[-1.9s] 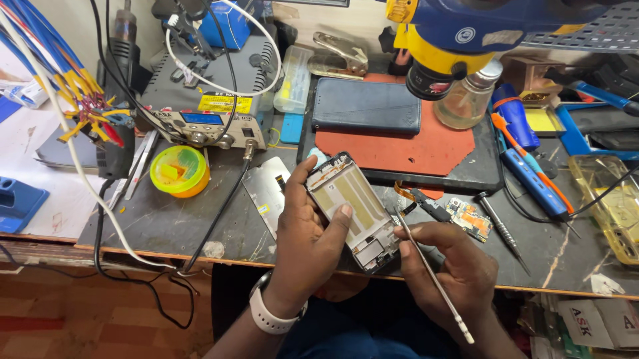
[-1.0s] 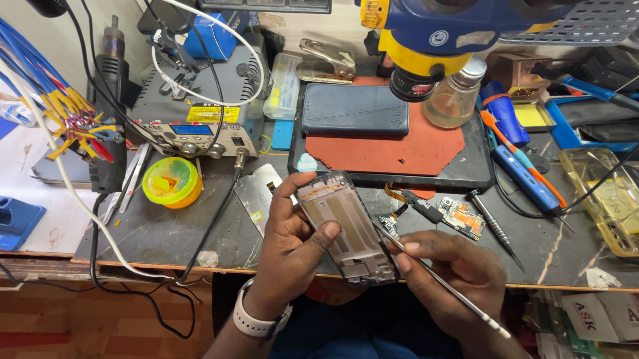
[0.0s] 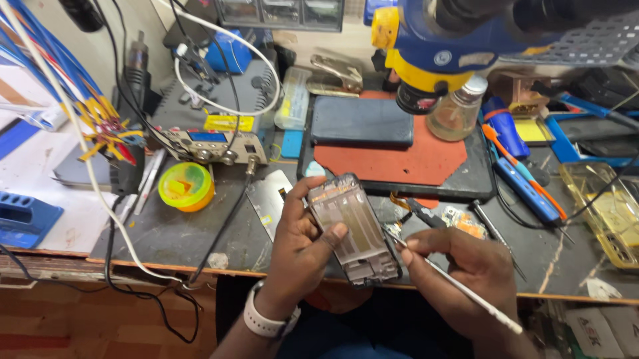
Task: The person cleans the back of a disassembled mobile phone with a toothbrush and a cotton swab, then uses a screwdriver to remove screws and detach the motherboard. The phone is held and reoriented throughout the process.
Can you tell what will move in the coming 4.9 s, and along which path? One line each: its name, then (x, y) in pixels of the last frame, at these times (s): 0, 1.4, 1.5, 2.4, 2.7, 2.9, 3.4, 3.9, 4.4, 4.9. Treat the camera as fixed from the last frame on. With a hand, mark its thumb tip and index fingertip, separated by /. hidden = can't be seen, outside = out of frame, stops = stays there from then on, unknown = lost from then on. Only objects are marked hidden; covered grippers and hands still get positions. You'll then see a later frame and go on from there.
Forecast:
disassembled phone frame: (354, 229) (369, 222) (377, 228) (364, 217) (363, 217) (363, 219) (365, 229) (366, 232) (357, 216) (355, 207)
long thin metal scraper tool: (452, 281) (483, 242) (487, 227) (453, 267) (480, 261) (481, 264) (467, 249) (455, 262) (480, 260) (483, 250)
left hand: (342, 227)/(324, 178) (325, 211)/(313, 195) (337, 225)/(327, 198) (339, 222)/(342, 200) (337, 221)/(340, 200) (337, 222)/(340, 200) (340, 229)/(344, 208) (339, 230)/(345, 209) (329, 214)/(333, 198) (327, 212)/(329, 197)
right hand: (406, 254)/(409, 244) (436, 224)/(442, 213) (438, 213)/(444, 201) (423, 244)/(431, 236) (449, 237)/(460, 228) (451, 234)/(453, 224) (424, 230)/(429, 213) (428, 230)/(436, 222) (444, 238)/(441, 226) (455, 225)/(449, 207)

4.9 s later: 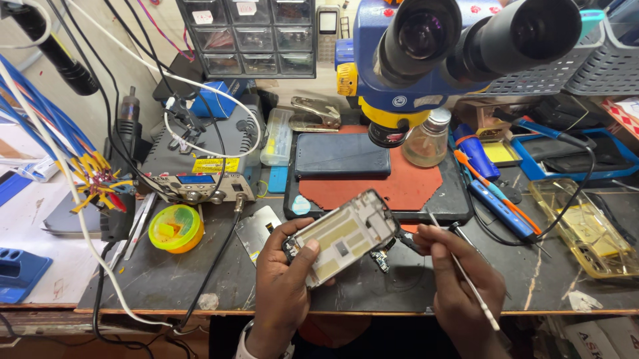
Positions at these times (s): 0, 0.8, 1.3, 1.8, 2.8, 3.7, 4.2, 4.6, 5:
disassembled phone frame: (340, 237) (344, 246) (346, 250) (346, 250) (341, 242) stops
long thin metal scraper tool: (463, 271) (455, 280) (451, 285) (443, 289) (448, 304) (430, 297) (442, 306) (433, 322) (437, 308)
left hand: (313, 244)/(315, 229) (321, 251)/(341, 211) (316, 253)/(333, 220) (319, 251)/(333, 219) (314, 244)/(334, 216) stops
right hand: (435, 248)/(428, 231) (429, 265)/(427, 247) (425, 273)/(417, 252) (411, 280)/(405, 257) (400, 280)/(405, 268) (377, 282)/(383, 271) (380, 282)/(382, 271) (381, 282)/(382, 276) (383, 272)/(384, 269)

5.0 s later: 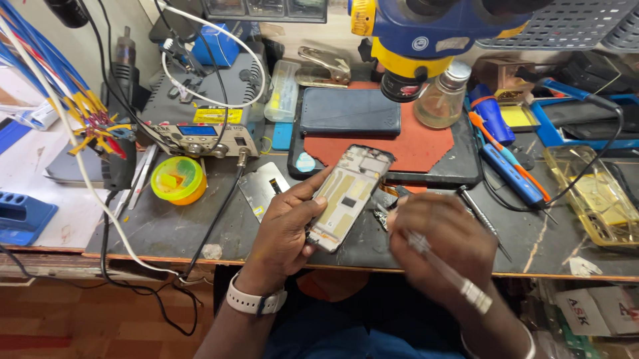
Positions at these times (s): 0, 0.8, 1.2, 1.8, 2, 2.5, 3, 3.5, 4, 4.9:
disassembled phone frame: (348, 197) (349, 193) (349, 194) (344, 187) (335, 187) (322, 184) (321, 184) stops
long thin metal scraper tool: (441, 265) (418, 282) (402, 307) (429, 224) (435, 219) (405, 275) (401, 274) (384, 278) (402, 272) (388, 275)
left hand: (321, 199)/(336, 171) (321, 198)/(337, 167) (321, 197)/(336, 165) (323, 201)/(319, 164) (320, 207)/(315, 166) (312, 192)/(326, 175) (317, 188)/(328, 177) (325, 192)/(331, 178) (320, 192)/(325, 176) (320, 194)/(323, 177)
right hand: (388, 230)/(390, 226) (372, 251)/(372, 240) (359, 272)/(360, 265) (375, 208)/(380, 197) (398, 200)/(393, 192) (377, 245)/(385, 240) (372, 245)/(378, 243) (358, 253)/(361, 249) (372, 243)/(377, 240) (363, 247)/(368, 245)

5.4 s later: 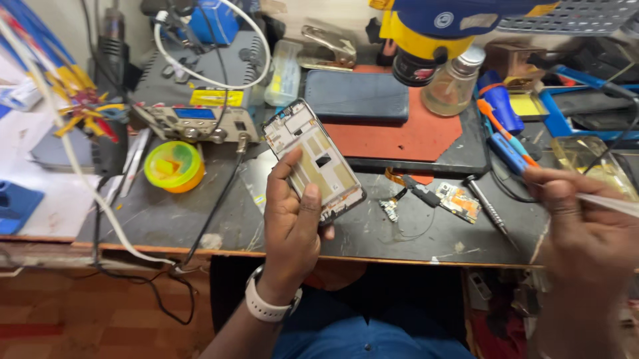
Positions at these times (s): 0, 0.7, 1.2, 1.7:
disassembled phone frame: (315, 163) (331, 172) (331, 168) (326, 162)
long thin metal scraper tool: (597, 199) (518, 181) stops
left hand: (314, 187)/(301, 150) (330, 199)/(343, 188) (332, 196)/(272, 147) (324, 189)/(286, 145)
right hand: (554, 184)/(545, 176) (400, 230)/(422, 216) (401, 219)/(411, 215) (410, 220)/(412, 198)

